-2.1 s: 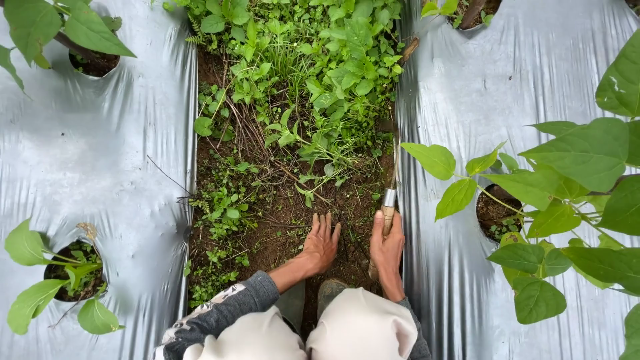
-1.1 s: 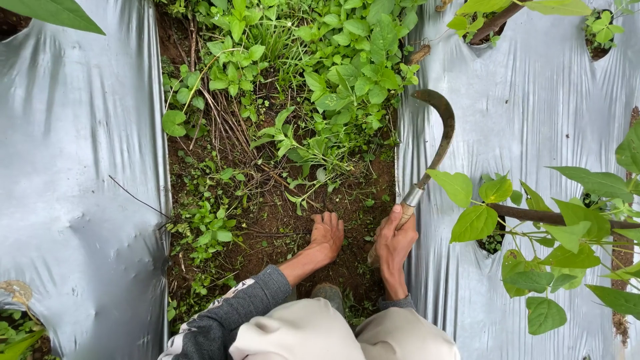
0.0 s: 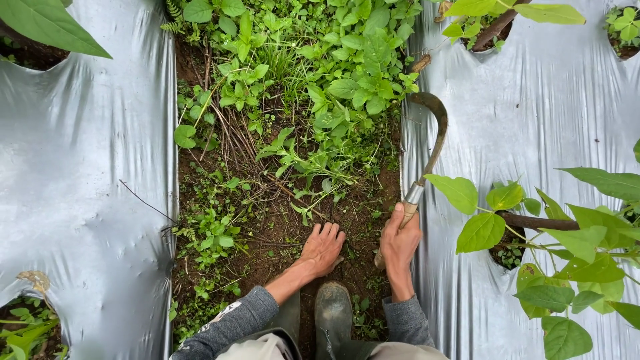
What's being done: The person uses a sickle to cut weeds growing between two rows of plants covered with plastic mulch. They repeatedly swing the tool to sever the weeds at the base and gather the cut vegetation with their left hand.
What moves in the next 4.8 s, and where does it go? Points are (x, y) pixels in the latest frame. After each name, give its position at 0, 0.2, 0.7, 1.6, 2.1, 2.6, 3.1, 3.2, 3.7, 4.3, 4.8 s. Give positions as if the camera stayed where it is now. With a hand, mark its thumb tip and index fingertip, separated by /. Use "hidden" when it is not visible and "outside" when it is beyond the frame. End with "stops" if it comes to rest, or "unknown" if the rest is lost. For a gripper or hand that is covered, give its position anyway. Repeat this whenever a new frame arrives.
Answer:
sickle with wooden handle: (419, 184) (401, 192) (413, 177) (402, 172) (403, 168) (397, 179) (401, 190) (405, 183) (390, 202) (391, 214) (405, 213)
right hand: (398, 205)/(393, 219) (390, 213)/(383, 228) (395, 199)/(389, 211) (391, 192)/(386, 203) (386, 190)/(385, 201) (381, 201)/(380, 214) (385, 210)/(384, 224) (390, 204)/(385, 214) (376, 225)/(377, 240) (378, 237)/(376, 252) (386, 240)/(388, 243)

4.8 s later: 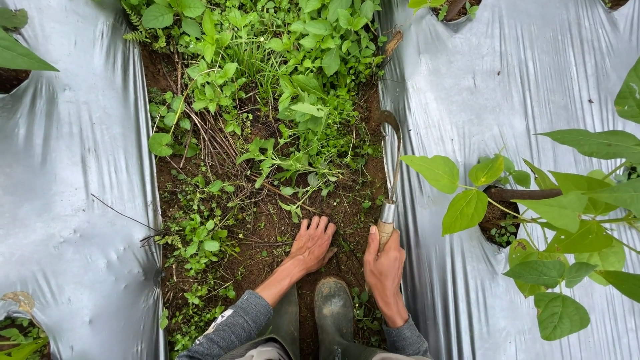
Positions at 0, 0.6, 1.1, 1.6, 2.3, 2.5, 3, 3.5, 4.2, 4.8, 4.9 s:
sickle with wooden handle: (390, 202) (378, 200) (383, 191) (373, 201) (372, 213) (376, 205) (382, 211) (384, 211) (385, 196) (377, 191) (383, 168)
bunch of cut green weeds: (293, 164) (293, 164) (293, 164) (293, 164) (295, 177) (298, 174) (288, 173) (272, 173) (271, 186) stops
left hand: (334, 248)/(330, 228) (334, 255)/(327, 236) (333, 254)/(328, 233) (334, 253)/(328, 234) (338, 212)/(343, 206) (335, 187)/(346, 154) (326, 168)/(334, 164) (306, 174)/(314, 173) (303, 214)/(312, 199) stops
right hand: (372, 232)/(376, 235) (368, 226)/(366, 240) (370, 214)/(371, 228) (363, 223)/(364, 239) (363, 235)/(364, 250) (367, 227)/(368, 236) (371, 231)/(370, 241) (372, 232)/(371, 244) (371, 215)/(373, 226) (367, 210)/(365, 220) (370, 188)/(367, 196)

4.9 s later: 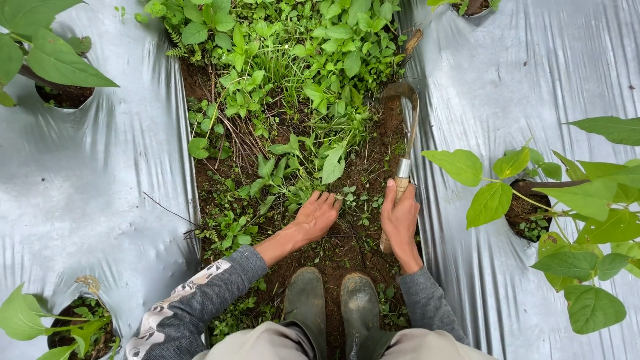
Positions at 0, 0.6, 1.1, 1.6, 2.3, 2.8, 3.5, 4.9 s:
sickle with wooden handle: (405, 163) (394, 181) (393, 165) (397, 155) (393, 186) (386, 199) (392, 202) (395, 196)
bunch of cut green weeds: (295, 180) (290, 175) (292, 174) (296, 172) (299, 171) (306, 177) (304, 175) (310, 170)
left hand: (328, 213)/(335, 199) (335, 203)/(341, 198) (332, 204)/(340, 198) (331, 203)/(340, 198) (333, 205)/(338, 201) (338, 193)/(362, 174) (320, 182)/(324, 189) (344, 167)/(354, 161)
right hand: (393, 183)/(390, 191) (383, 198)/(381, 212) (380, 181)/(379, 194) (389, 172)/(386, 182) (382, 205)/(385, 216) (375, 220)/(380, 230) (379, 220)/(380, 230) (382, 225)/(387, 221)

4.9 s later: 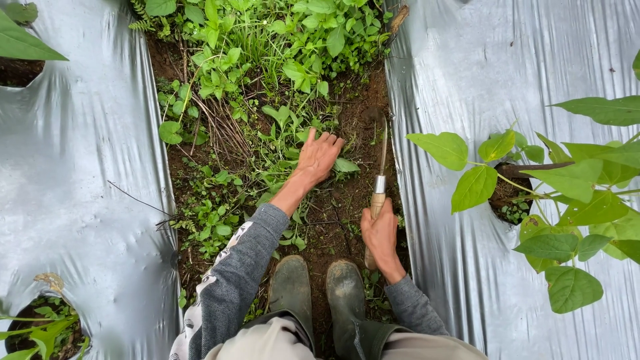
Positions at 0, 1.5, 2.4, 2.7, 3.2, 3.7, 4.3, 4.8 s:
sickle with wooden handle: (380, 182) (374, 153) (360, 143) (349, 170) (345, 173) (353, 172) (354, 185) (340, 185)
bunch of cut green weeds: (292, 155) (276, 181) (273, 174) (272, 172) (272, 174) (273, 174) (280, 169) (264, 181)
left hand: (328, 152)/(339, 146) (293, 206)/(319, 184) (283, 210)/(304, 175) (283, 210)/(302, 174) (283, 211)/(302, 174) (286, 212)/(304, 174) (289, 182)/(306, 139) (278, 208)/(289, 188)
right hand: (367, 211)/(372, 207) (362, 182)/(358, 188) (353, 169)/(345, 180) (349, 193)/(341, 209) (343, 198)/(337, 211) (349, 197)/(344, 210) (353, 212)/(352, 228) (343, 206)/(343, 225)

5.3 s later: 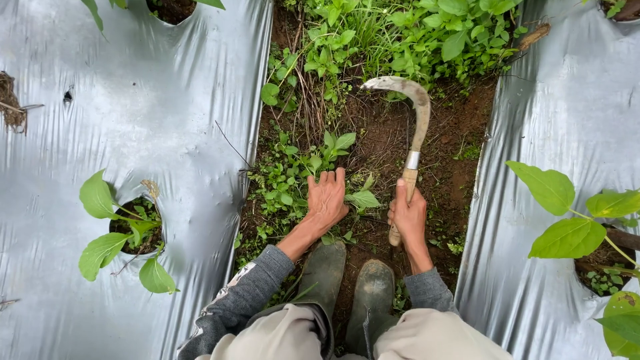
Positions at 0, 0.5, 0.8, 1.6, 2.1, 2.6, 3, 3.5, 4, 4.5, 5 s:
sickle with wooden handle: (413, 157) (381, 169) (368, 165) (357, 136) (359, 150) (368, 144) (362, 149) (395, 153) (373, 196) (389, 181) (383, 194)
bunch of cut green weeds: (322, 170) (316, 172) (314, 169) (312, 174) (312, 175) (316, 174) (313, 175) (314, 177) (309, 173) (317, 177) (321, 180)
left hand: (337, 206)/(341, 180) (332, 214)/(335, 184) (336, 208)/(332, 178) (329, 208)/(327, 176) (327, 208)/(328, 176) (326, 205)/(333, 177) (317, 201)/(329, 174) (316, 196)/(334, 177) (318, 187)/(327, 148) (320, 204)/(339, 169) (319, 198)/(344, 174)
right hand: (401, 183)/(395, 197) (377, 194)/(375, 210) (366, 191)/(365, 205) (359, 167)/(369, 172) (362, 180)/(373, 183) (367, 175)/(377, 180) (366, 178)/(375, 183) (380, 185)/(388, 190) (375, 234)/(382, 231) (387, 201)/(380, 222) (384, 213)/(379, 234)

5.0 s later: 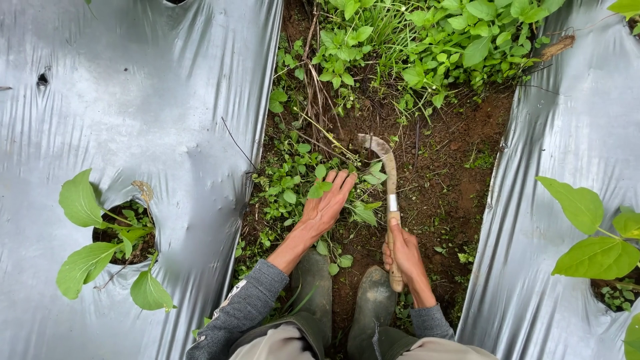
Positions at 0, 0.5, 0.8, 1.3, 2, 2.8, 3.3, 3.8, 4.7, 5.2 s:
sickle with wooden handle: (392, 201) (412, 181) (386, 189) (405, 177) (417, 169) (422, 151) (420, 145) (420, 147) (412, 122) (420, 130)
left hand: (325, 203)/(353, 179) (333, 202)/(355, 180) (331, 200)/(354, 180) (341, 192)/(363, 175) (342, 190)/(365, 176) (340, 196)/(363, 175) (338, 198)/(359, 175) stops
right hand: (394, 221)/(386, 242) (408, 201)/(393, 218) (387, 209)/(379, 229) (403, 198)/(391, 217) (413, 190)/(399, 206) (414, 172)/(401, 185) (410, 165)/(399, 180) (413, 167)/(402, 184) (404, 141)/(394, 160) (407, 150)/(394, 163)

